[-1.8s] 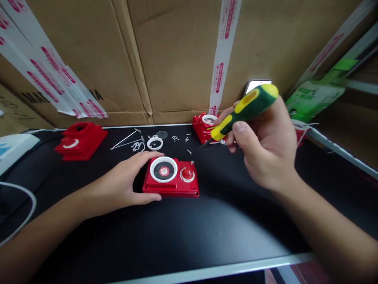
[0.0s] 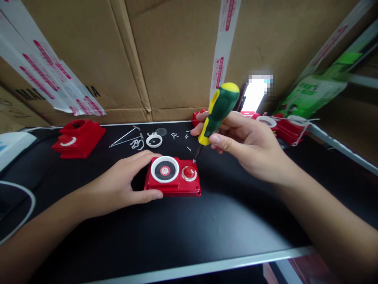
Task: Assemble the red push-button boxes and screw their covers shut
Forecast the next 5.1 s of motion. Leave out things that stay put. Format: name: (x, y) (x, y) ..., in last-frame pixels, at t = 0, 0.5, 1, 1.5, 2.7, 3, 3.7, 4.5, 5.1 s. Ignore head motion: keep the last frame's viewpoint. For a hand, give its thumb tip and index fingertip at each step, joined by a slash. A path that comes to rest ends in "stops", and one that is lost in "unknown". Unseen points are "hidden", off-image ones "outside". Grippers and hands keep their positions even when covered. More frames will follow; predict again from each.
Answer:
red push-button box with white ring: (173, 178) (178, 188) (179, 189) (178, 189) (178, 189) (177, 189) (177, 189) (178, 188) (180, 187)
green and yellow screwdriver: (216, 118) (216, 121) (219, 127) (222, 128) (234, 142) (217, 136) (218, 135) (213, 132) (220, 135)
small silver screw: (194, 162) (201, 170) (202, 172) hidden (201, 171) stops
left hand: (164, 192)/(166, 165) (169, 204)/(172, 174) (168, 205)/(173, 173) (169, 203)/(171, 174) (167, 202)/(172, 173) (166, 202)/(171, 174) (165, 203)/(171, 171) (169, 202)/(172, 168) (172, 204)/(172, 171)
right hand: (205, 139)/(197, 123) (192, 151)/(209, 127) (205, 164)/(206, 146) (199, 179)/(199, 140) (217, 176)/(205, 149) (207, 172)/(204, 157) (212, 168)/(202, 148) (211, 172)/(202, 145) (210, 174)/(210, 150)

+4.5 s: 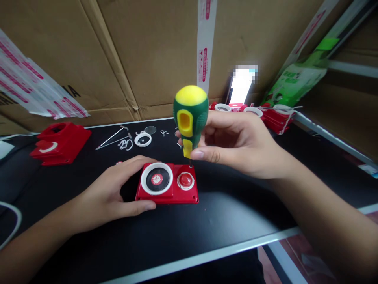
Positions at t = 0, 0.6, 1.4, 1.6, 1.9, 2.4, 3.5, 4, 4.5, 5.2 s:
green and yellow screwdriver: (190, 126) (200, 128) (196, 122) (195, 123) (210, 119) hidden (199, 125) (201, 121) (208, 125) (204, 122)
left hand: (158, 200)/(161, 166) (161, 202)/(161, 169) (162, 201)/(160, 169) (163, 200)/(161, 169) (163, 201)/(161, 170) (162, 200)/(159, 167) (159, 201)/(158, 166) (158, 199)/(156, 167) (158, 201)/(156, 168) (154, 197)/(154, 160)
right hand: (190, 167)/(182, 140) (191, 169)/(193, 145) (189, 156)/(189, 136) (185, 160)/(191, 137) (188, 158)/(183, 133) unknown

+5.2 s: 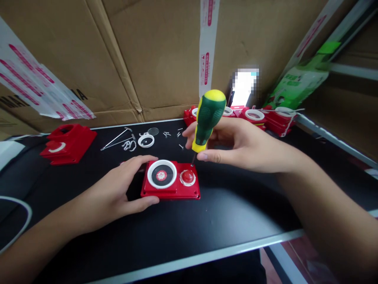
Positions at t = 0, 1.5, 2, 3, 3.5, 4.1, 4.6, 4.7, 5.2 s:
green and yellow screwdriver: (206, 125) (201, 128) (203, 126) (202, 133) (199, 118) (199, 126) (197, 125) (197, 123) (198, 126)
left hand: (157, 197)/(157, 161) (161, 196)/(160, 161) (160, 192)/(159, 158) (160, 194)/(158, 160) (159, 190)/(159, 159) (157, 191)/(158, 156) (157, 192)/(154, 151) (157, 192)/(155, 152) (157, 192)/(156, 154)
right hand: (194, 164)/(186, 142) (185, 168)/(196, 148) (195, 157)/(186, 143) (200, 163)/(192, 155) (189, 149)/(193, 138) (193, 162)/(192, 139) (195, 159)/(189, 136) (192, 158)/(191, 134) (187, 160)/(194, 140)

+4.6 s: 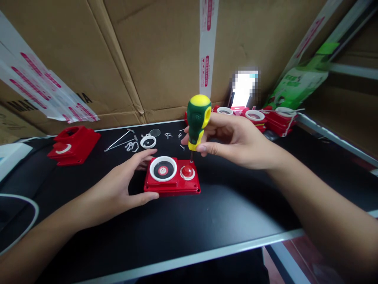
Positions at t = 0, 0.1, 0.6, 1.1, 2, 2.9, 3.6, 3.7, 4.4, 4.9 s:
red push-button box with white ring: (172, 177) (172, 176) (171, 177) (173, 177) (174, 178) (172, 183) stops
green and yellow screwdriver: (197, 125) (197, 124) (198, 127) (205, 123) (208, 124) (209, 129) (209, 133) (206, 133) (215, 116) (194, 144)
left hand: (159, 192)/(156, 151) (159, 191)/(157, 152) (159, 192)/(158, 154) (158, 192)/(157, 155) (161, 193)/(162, 163) (162, 197)/(162, 167) (161, 199)/(165, 170) (161, 198)/(164, 170) (163, 200)/(164, 173) (164, 202)/(166, 170)
right hand: (196, 158)/(190, 137) (193, 157)/(192, 134) (187, 160)/(194, 140) (193, 144)/(196, 127) (197, 141)/(204, 117) (200, 132)/(203, 117) (197, 152)/(201, 117) (196, 149)/(197, 118) (224, 104)/(212, 80) (182, 149)/(188, 147)

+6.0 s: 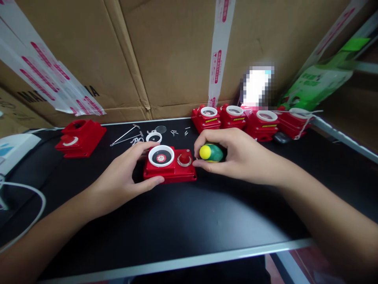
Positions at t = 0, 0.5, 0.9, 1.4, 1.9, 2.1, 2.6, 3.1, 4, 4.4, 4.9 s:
green and yellow screwdriver: (213, 153) (209, 166) (237, 133) (238, 127) (224, 129) (209, 125) (220, 125) (200, 132) (202, 128) (211, 131) (207, 133)
small silver screw: (194, 161) (190, 170) (192, 170) (190, 171) stops
right hand: (193, 164)/(198, 159) (198, 172)/(192, 174) (215, 119)/(218, 133) (237, 90)/(230, 127) (199, 141)/(205, 127) (199, 153)/(185, 125) (188, 169)/(204, 141) (193, 163)/(191, 154) (188, 168)/(190, 155) (182, 177)/(183, 149) (196, 167)/(183, 154)

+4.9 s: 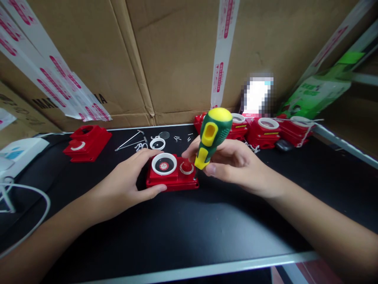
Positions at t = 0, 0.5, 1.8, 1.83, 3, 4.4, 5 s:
green and yellow screwdriver: (211, 141) (212, 143) (204, 145) (207, 145) (219, 147) (209, 140) (207, 141)
right hand: (200, 174)/(188, 162) (195, 179)/(187, 161) (192, 189)/(206, 163) (193, 191)/(207, 162) (193, 193)/(204, 161) (199, 173)/(200, 156) (200, 182)/(199, 167)

